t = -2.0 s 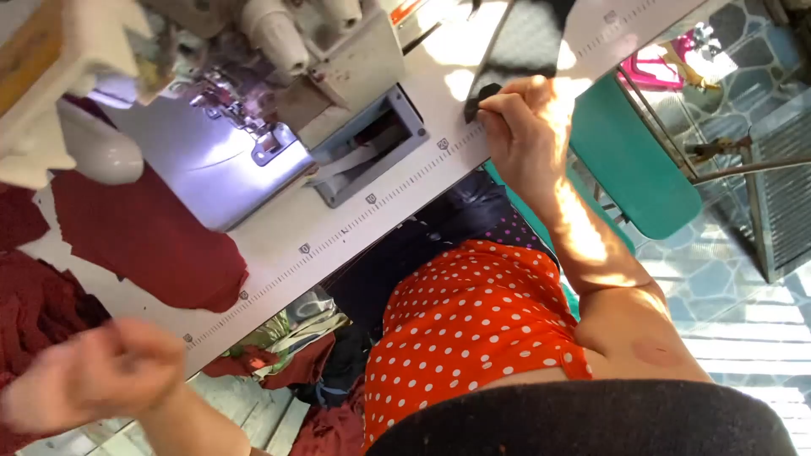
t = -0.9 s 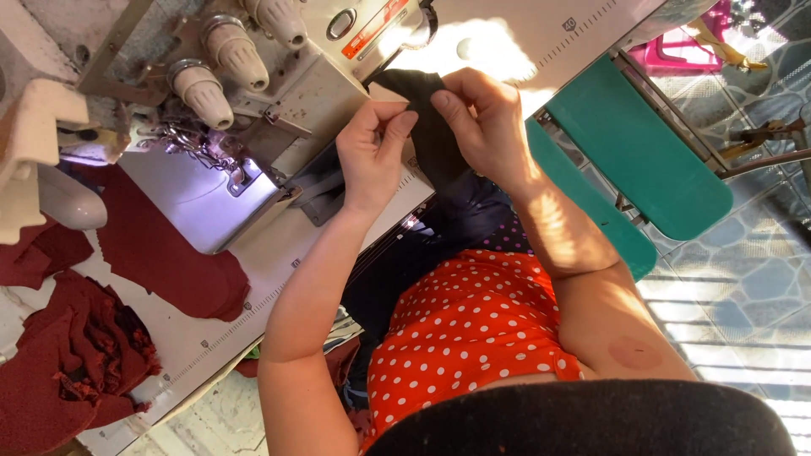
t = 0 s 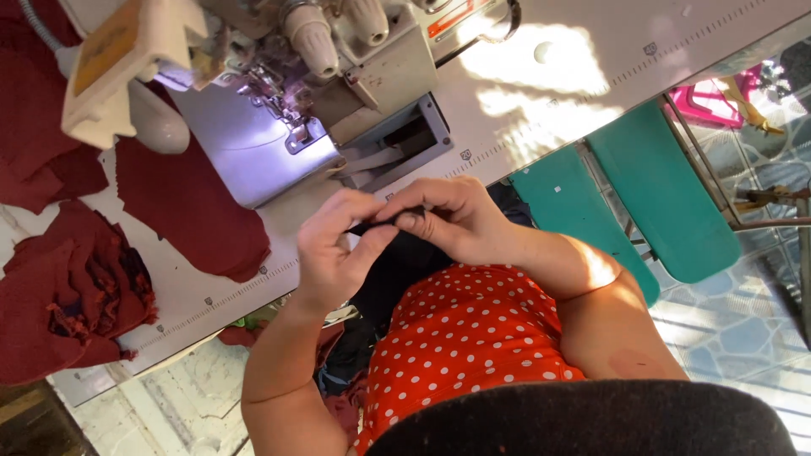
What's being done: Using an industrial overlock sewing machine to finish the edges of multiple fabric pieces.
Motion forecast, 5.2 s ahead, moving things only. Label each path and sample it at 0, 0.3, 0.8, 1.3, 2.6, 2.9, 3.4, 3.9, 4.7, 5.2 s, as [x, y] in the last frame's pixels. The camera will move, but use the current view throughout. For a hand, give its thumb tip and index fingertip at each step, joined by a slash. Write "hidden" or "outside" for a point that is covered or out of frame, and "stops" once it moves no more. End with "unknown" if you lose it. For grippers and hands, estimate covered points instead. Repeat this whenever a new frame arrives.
black fabric piece: [390, 253] [311, 210] [311, 202] [312, 192] hidden hidden hidden hidden hidden hidden
maroon fabric piece: [188, 209] [188, 209] [188, 209] [174, 193] [309, 189] [321, 188] [312, 197] [313, 190] [291, 181] [303, 191]
left hand: [399, 225]/[389, 204] [285, 155]/[277, 154] [278, 139]/[274, 138] [214, 215]/[204, 230] [267, 153]/[264, 147] [269, 148]/[265, 150] [270, 158]/[278, 161] [259, 134]/[270, 132] [299, 240]/[277, 201] [318, 267]/[315, 249]
right hand: [386, 215]/[373, 212] [331, 228]/[324, 222] [333, 213]/[332, 211] [397, 229]/[390, 223] [367, 200]/[361, 175] [371, 189]/[358, 144] [358, 222]/[378, 223] [359, 202]/[381, 207] [348, 241]/[344, 248] [361, 266]/[358, 270]

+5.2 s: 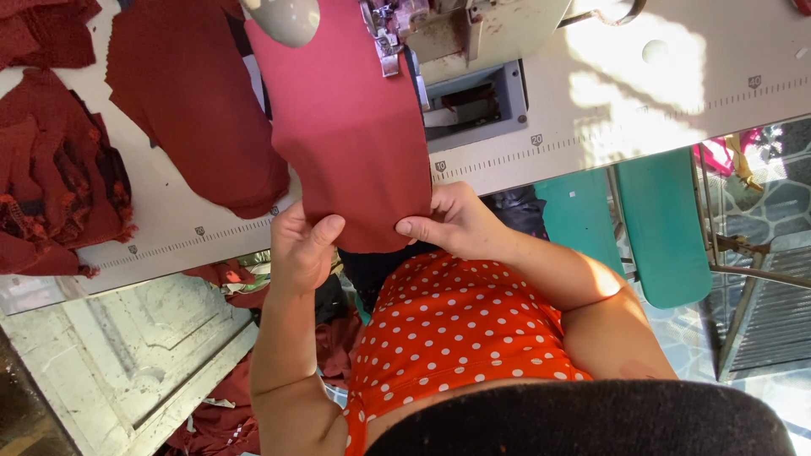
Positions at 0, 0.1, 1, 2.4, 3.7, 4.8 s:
maroon fabric piece: [351, 127] [346, 126] [323, 81] [335, 71] [348, 112] outside
left hand: [343, 217]/[342, 196] [335, 211]/[336, 192] [312, 151]/[305, 157] [386, 156]/[379, 146] [360, 95]/[347, 80] outside
right hand: [397, 227]/[391, 231] [396, 226]/[391, 229] [369, 155]/[373, 168] [366, 147]/[378, 169] [387, 145]/[387, 149] [381, 148]/[383, 154]

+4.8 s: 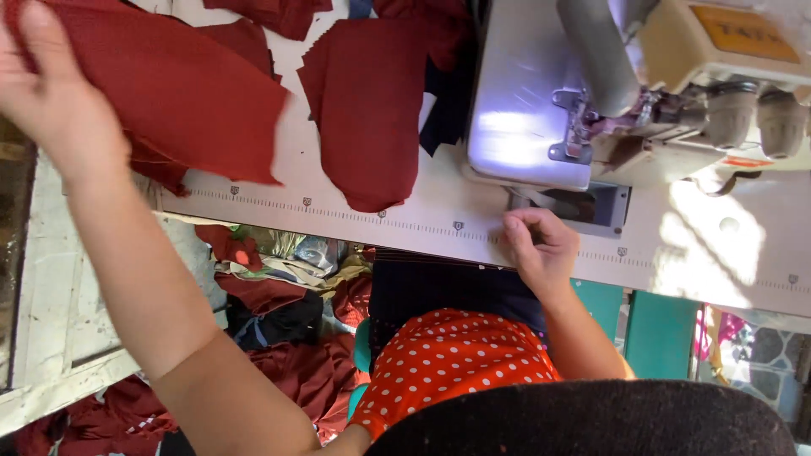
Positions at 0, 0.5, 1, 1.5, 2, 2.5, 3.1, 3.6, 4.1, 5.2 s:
maroon fabric piece: [171, 91] [186, 114] stops
dark cloth bundle with blue tie: [272, 319] [272, 319] [272, 319] [272, 319] [272, 319] [241, 332] [228, 323] [230, 319] [227, 326] [227, 326]
right hand: [512, 218]/[507, 224] [502, 206]/[504, 211] [366, 257]/[381, 254] [244, 273]/[240, 244] [263, 230]/[245, 237] [268, 249]/[279, 247] [238, 234]/[226, 237] [257, 227]/[238, 233] [282, 231]/[265, 233] [275, 234]/[285, 233]

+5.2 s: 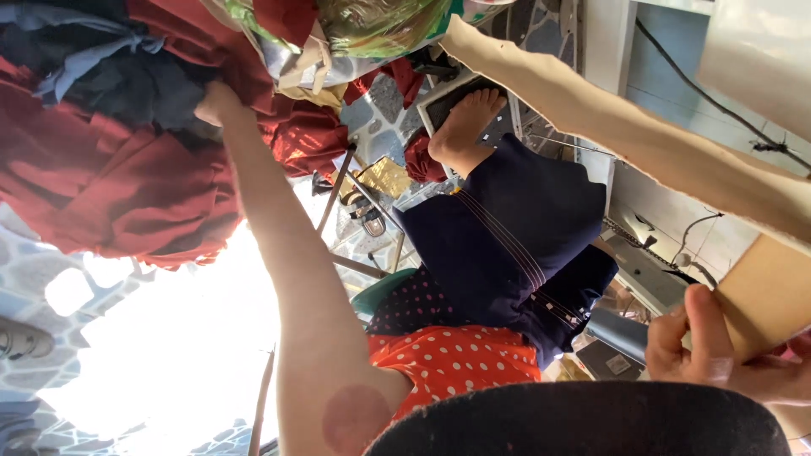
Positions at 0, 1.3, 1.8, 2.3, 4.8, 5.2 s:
stack of black fabric pieces: hidden [537, 349] [635, 362] [651, 366] [678, 407] [678, 412]
left hand: [213, 84]/[207, 85] outside outside/[707, 450] [707, 437]/[713, 396] outside outside
right hand: [691, 305]/[702, 321] outside/[745, 447] [670, 423]/[688, 417] outside outside outside

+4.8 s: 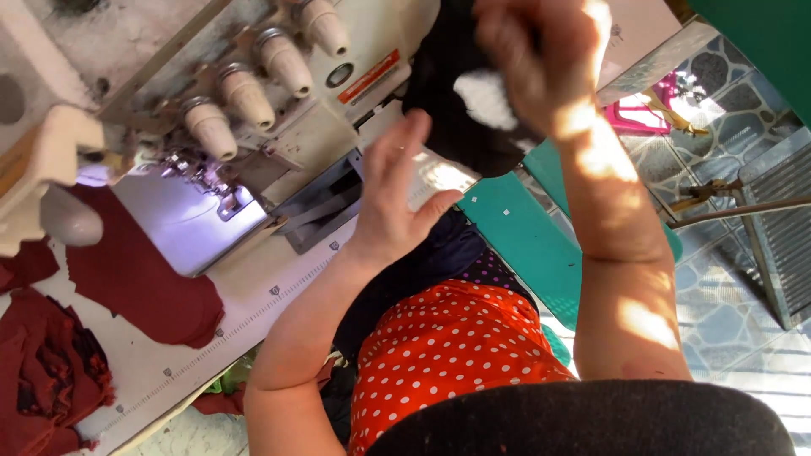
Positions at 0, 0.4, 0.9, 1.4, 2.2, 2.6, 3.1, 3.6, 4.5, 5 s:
maroon fabric piece: [139, 279] [139, 279] [139, 279] [139, 279] [255, 297] [277, 285] [297, 244] [292, 257] [240, 221] [262, 238]
stack of black fabric pieces: [469, 95] [491, 82] stops
black fabric piece: hidden [240, 314] [167, 294] [166, 280] [147, 272] [147, 272] hidden hidden hidden hidden
left hand: [460, 193]/[419, 118] [281, 243]/[262, 246] [207, 236]/[169, 211] [196, 211]/[187, 213] [263, 348]/[247, 355] [212, 297]/[198, 286] [209, 215]/[201, 214] [212, 225]/[211, 221] [145, 253]/[101, 236] [261, 301]/[244, 274]
right hand: [493, 17]/outside [306, 254]/[289, 204] [291, 278]/[293, 277] [296, 297]/[298, 298] [229, 314]/[227, 299] [261, 314]/[237, 264] [304, 246]/[299, 198] [291, 276]/[309, 273] [268, 260]/[275, 258] [290, 301]/[287, 299]

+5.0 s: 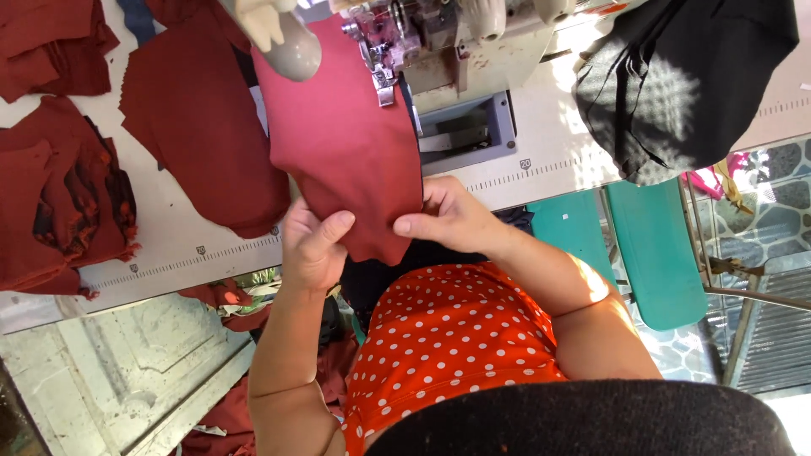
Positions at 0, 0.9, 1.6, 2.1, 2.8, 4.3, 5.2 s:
maroon fabric piece: [345, 146] [335, 114] [334, 106] [336, 108] [341, 85] [426, 98] outside
left hand: [351, 215]/[341, 179] [313, 182]/[303, 187] [335, 176]/[329, 170] [339, 170]/[332, 172] [371, 136]/[375, 131] [427, 117]/[428, 90] outside
right hand: [389, 229]/[386, 225] [370, 173]/[371, 182] [357, 181]/[351, 183] [359, 196]/[346, 173] [375, 169]/[377, 184] [380, 175]/[387, 191] [394, 171]/[391, 172]

